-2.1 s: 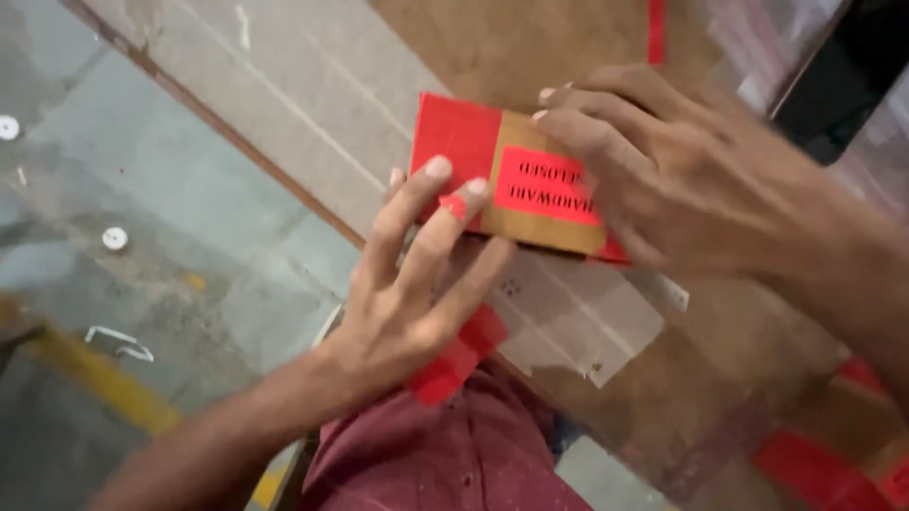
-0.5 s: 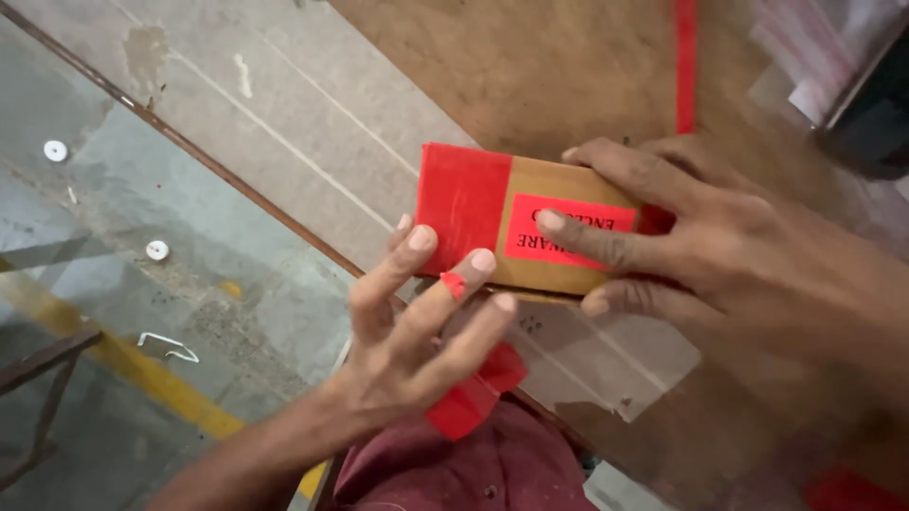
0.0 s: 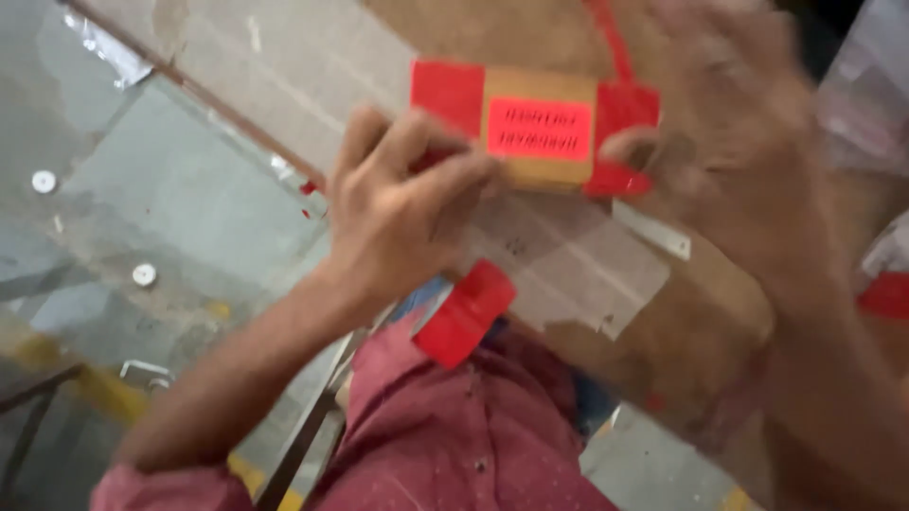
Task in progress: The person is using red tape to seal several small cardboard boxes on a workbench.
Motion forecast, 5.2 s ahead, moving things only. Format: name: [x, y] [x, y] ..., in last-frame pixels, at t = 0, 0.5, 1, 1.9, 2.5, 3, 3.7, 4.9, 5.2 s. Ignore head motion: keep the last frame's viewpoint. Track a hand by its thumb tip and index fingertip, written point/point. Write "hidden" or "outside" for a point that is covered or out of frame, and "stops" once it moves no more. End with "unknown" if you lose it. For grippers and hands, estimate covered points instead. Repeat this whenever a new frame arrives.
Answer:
small cardboard box with red tape and label: [535, 131] [552, 137] [552, 137] [552, 137] [552, 137] [552, 137] [552, 137] [559, 177] [516, 175]
roll of red tape: [463, 314] [477, 309] [469, 313] [527, 380] [560, 379] [639, 289] [629, 284] [611, 282] [665, 193]
left hand: [480, 191]/[494, 167] [478, 296]/[436, 243] [483, 278]/[492, 276] [531, 380]/[529, 368] [564, 360]/[574, 328] [650, 208]/[606, 207] [651, 114]/[684, 69] [544, 250]/[639, 106] [552, 182]/[590, 89]
right hand: [584, 179]/[618, 48] [534, 309]/[549, 270] [517, 286]/[535, 244] [554, 336]/[547, 283] [597, 336]/[591, 326] [568, 335]/[683, 280] [569, 286]/[590, 259] [577, 282]/[578, 267] [671, 142]/[641, 154]

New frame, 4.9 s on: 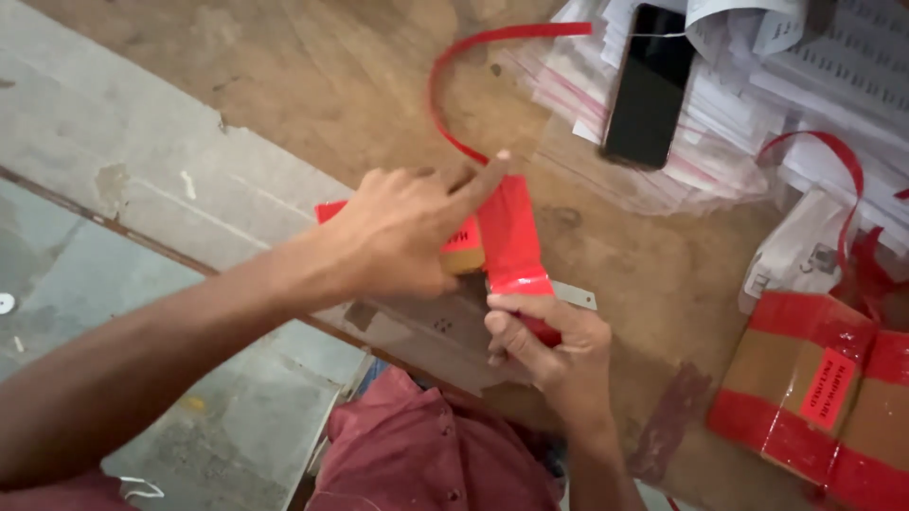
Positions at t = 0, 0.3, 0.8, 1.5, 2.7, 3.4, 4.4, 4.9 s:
small cardboard box with red tape and label: [440, 238] [404, 242] [396, 172] [390, 182] [391, 166] [407, 154] [415, 152] [419, 151]
roll of red tape: [528, 312] [527, 243] [515, 189] [491, 260] [488, 244] [492, 246] [485, 259] [486, 265]
flat metal cutter blade: [571, 295] [571, 295] [571, 295] hidden hidden hidden [497, 195] [549, 206]
left hand: [460, 295]/[514, 147] [448, 235]/[470, 137] [468, 188]/[435, 116] [438, 201]/[492, 114] [501, 285]/[415, 213] [506, 259]/[458, 164] [474, 247]/[477, 169] [478, 252]/[478, 165]
right hand: [498, 318]/[498, 301] [523, 196]/[508, 204] [505, 97]/[483, 119] [491, 200]/[474, 213] [606, 301]/[612, 290] [505, 185]/[491, 160] [529, 214]/[516, 191] [503, 209]/[500, 201]

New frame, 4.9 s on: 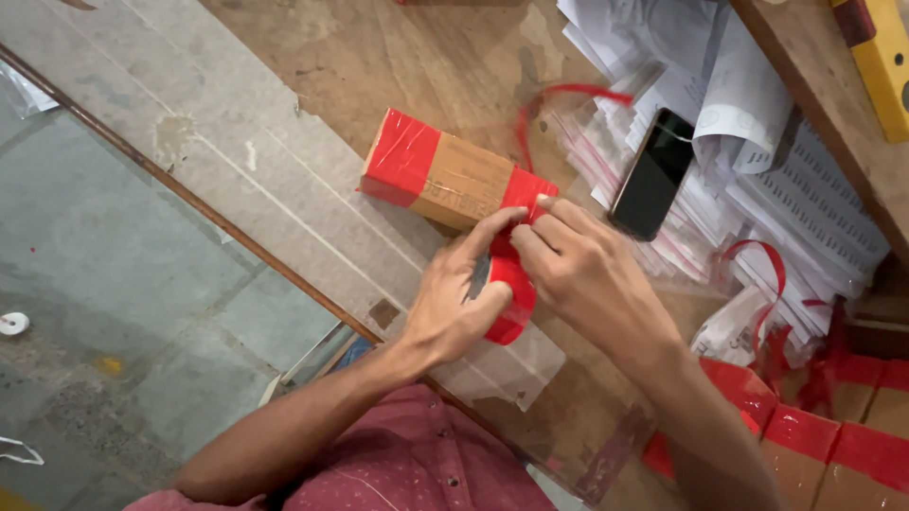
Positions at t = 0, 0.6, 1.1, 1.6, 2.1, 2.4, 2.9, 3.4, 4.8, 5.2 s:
small cardboard box with red tape and label: [460, 177] [467, 167] [469, 159] [460, 182] [466, 181] [466, 181] [466, 181] [466, 181] [466, 181] [475, 190]
roll of red tape: [501, 298] [503, 295] [482, 304] [439, 324] [442, 319] [440, 325] [436, 309] [428, 303] [439, 306] [453, 297]
flat metal cutter blade: [556, 258] [583, 276] [573, 248] stops
left hand: [498, 285]/[516, 209] [499, 301]/[508, 203] [480, 324]/[484, 227] [436, 347]/[424, 241] [444, 351]/[412, 240] [452, 354]/[397, 259] [445, 321]/[410, 277] [433, 292]/[401, 285] [392, 285]/[376, 237] [399, 272]/[417, 189]
right hand: [530, 253]/[531, 246] [582, 290]/[582, 274] [537, 230]/[565, 189] [496, 234]/[543, 160] [466, 311]/[466, 248] [458, 295]/[462, 270] [452, 220]/[449, 221] [417, 202]/[419, 192] [417, 331]/[434, 278] [452, 300]/[449, 258]

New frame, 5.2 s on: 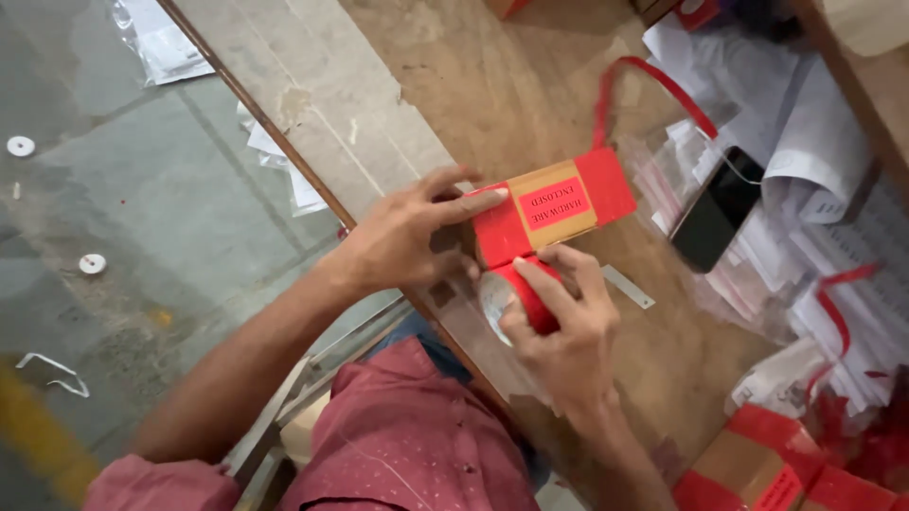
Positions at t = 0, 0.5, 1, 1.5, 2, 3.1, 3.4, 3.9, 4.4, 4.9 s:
small cardboard box with red tape and label: [547, 206] [527, 175] [509, 156] [515, 172] [533, 170] [541, 166] [541, 166] [523, 170] stops
roll of red tape: [520, 299] [512, 265] [454, 215] [502, 276] [500, 272] [513, 260] [508, 274] [496, 285] stops
flat metal cutter blade: [628, 287] [628, 287] [628, 287] [628, 287] [628, 287] [515, 400] [526, 353] [553, 236] [510, 221] [489, 227]
left hand: [464, 270]/[502, 193] [475, 275]/[461, 169] [482, 260]/[410, 133] [482, 257]/[417, 131] [479, 252]/[502, 189] [505, 266]/[413, 167] [498, 270]/[471, 174] [487, 235]/[492, 187] [487, 237]/[487, 179] [488, 238]/[484, 177]
right hand: [516, 303]/[524, 262] [507, 244]/[508, 204] [468, 212]/[436, 144] [511, 284]/[481, 213] [502, 290]/[488, 224] [514, 425]/[546, 389] [559, 417]/[565, 400] [571, 252]/[578, 220] [553, 227]/[531, 210] [508, 230]/[496, 222]

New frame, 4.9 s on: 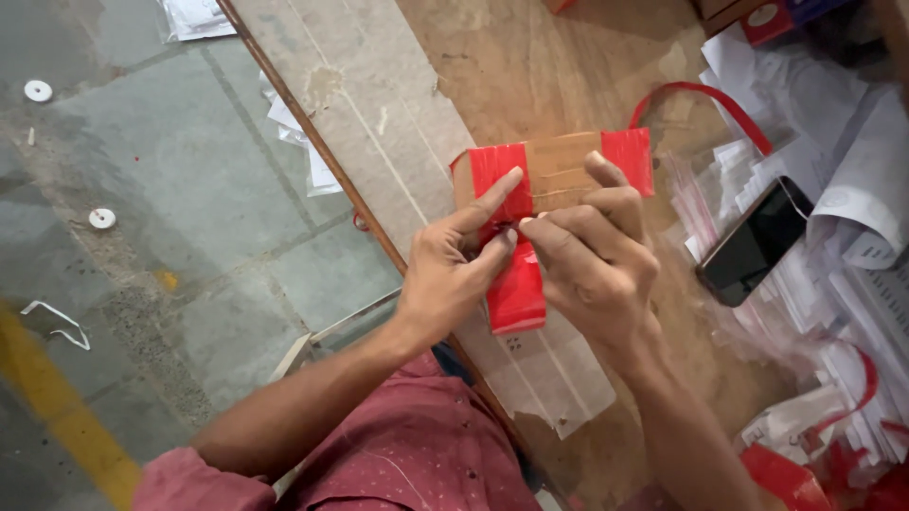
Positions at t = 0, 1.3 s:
roll of red tape: [514, 292] [467, 329]
flat metal cutter blade: [517, 224] [572, 244]
left hand: [510, 236]/[514, 172] [470, 282]/[469, 201]
right hand: [535, 230]/[527, 220] [578, 254]/[596, 220]

